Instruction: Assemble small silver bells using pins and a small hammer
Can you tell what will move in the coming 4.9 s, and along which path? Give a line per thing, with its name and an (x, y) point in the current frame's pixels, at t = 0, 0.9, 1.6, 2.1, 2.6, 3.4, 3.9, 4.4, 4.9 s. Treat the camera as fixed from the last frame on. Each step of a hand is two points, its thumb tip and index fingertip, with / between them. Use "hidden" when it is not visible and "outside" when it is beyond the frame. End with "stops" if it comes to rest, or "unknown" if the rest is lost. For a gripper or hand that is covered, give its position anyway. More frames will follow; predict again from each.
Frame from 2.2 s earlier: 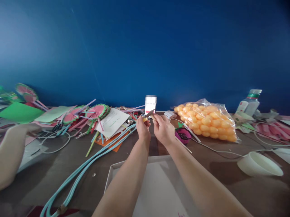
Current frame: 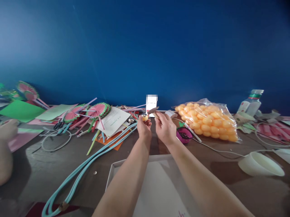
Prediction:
small hammer with wooden handle: (166, 126) (166, 126) (165, 126) (171, 132) (176, 138) (169, 143) stops
right hand: (157, 119)/(155, 112) (157, 118)/(156, 112) (157, 119)/(155, 112) (158, 123)/(156, 118) (158, 131)/(156, 130) (101, 165)/(99, 165) (94, 174)/(93, 174) (91, 169)/(91, 168) (152, 121)/(152, 121)

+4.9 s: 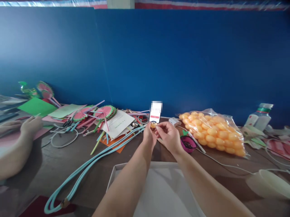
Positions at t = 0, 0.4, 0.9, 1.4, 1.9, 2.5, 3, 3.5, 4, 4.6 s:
right hand: (157, 127)/(157, 127) (164, 126)/(164, 127) (163, 126)/(161, 126) (164, 126)/(163, 125) (164, 126)/(164, 126) (165, 125)/(163, 124) (166, 125)/(164, 123) stops

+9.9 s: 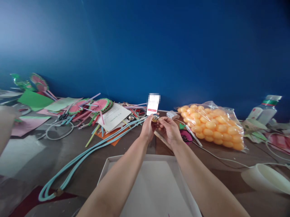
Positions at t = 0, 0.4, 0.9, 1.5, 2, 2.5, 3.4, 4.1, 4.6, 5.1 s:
small hammer with wooden handle: (167, 143) (167, 143) (167, 143) (167, 143) (169, 128) (166, 130) stops
small silver bell: (155, 118) (155, 118) (155, 118) (144, 118) stops
left hand: (153, 114)/(158, 114) (153, 114)/(158, 115) (151, 114)/(157, 115) (140, 116)/(146, 115) stops
right hand: (159, 119)/(161, 120) (158, 119)/(160, 120) (162, 117)/(161, 120) (159, 137)/(160, 134) (164, 121)/(161, 119) (160, 122)/(158, 120) stops

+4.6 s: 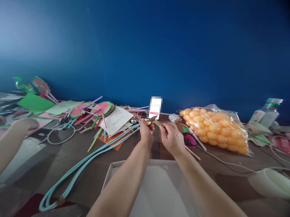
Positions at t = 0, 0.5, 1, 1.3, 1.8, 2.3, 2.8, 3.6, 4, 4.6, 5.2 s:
left hand: (143, 118)/(148, 120) (143, 118)/(148, 119) (144, 117)/(148, 118) (145, 117)/(148, 117) (145, 117)/(148, 117) (145, 117)/(149, 116) (145, 118)/(148, 116) (144, 119)/(148, 117) (144, 119)/(148, 119) (144, 118)/(149, 118) (144, 117)/(153, 116)
right hand: (162, 127)/(162, 125) (163, 127)/(161, 125) (163, 127)/(162, 125) (163, 127)/(162, 125) (165, 126)/(164, 124) (165, 126)/(163, 125) (165, 126)/(164, 125) (165, 126)/(163, 125) (163, 126)/(162, 125) (165, 126)/(163, 125) (169, 123)/(167, 123)

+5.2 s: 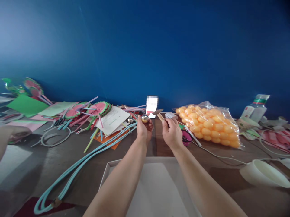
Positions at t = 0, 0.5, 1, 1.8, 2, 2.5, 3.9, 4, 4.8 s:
small hammer with wooden handle: (169, 128) (174, 134) (173, 142) (171, 145) stops
small silver bell: (145, 119) (143, 119) (144, 119) (153, 122) (156, 122) (162, 120) (158, 118) stops
left hand: (140, 115)/(149, 114) (138, 116)/(147, 115) (138, 115)/(147, 115) (150, 118)/(156, 119) (153, 118)/(160, 120) (160, 117)/(163, 118) (154, 116)/(161, 117) (154, 117)/(162, 118) (155, 117)/(164, 119)
right hand: (164, 121)/(163, 120) (164, 125)/(164, 123) (160, 133)/(158, 132) (157, 124)/(159, 118) (156, 125)/(158, 118) (162, 122)/(163, 114) (160, 122)/(161, 116) stops

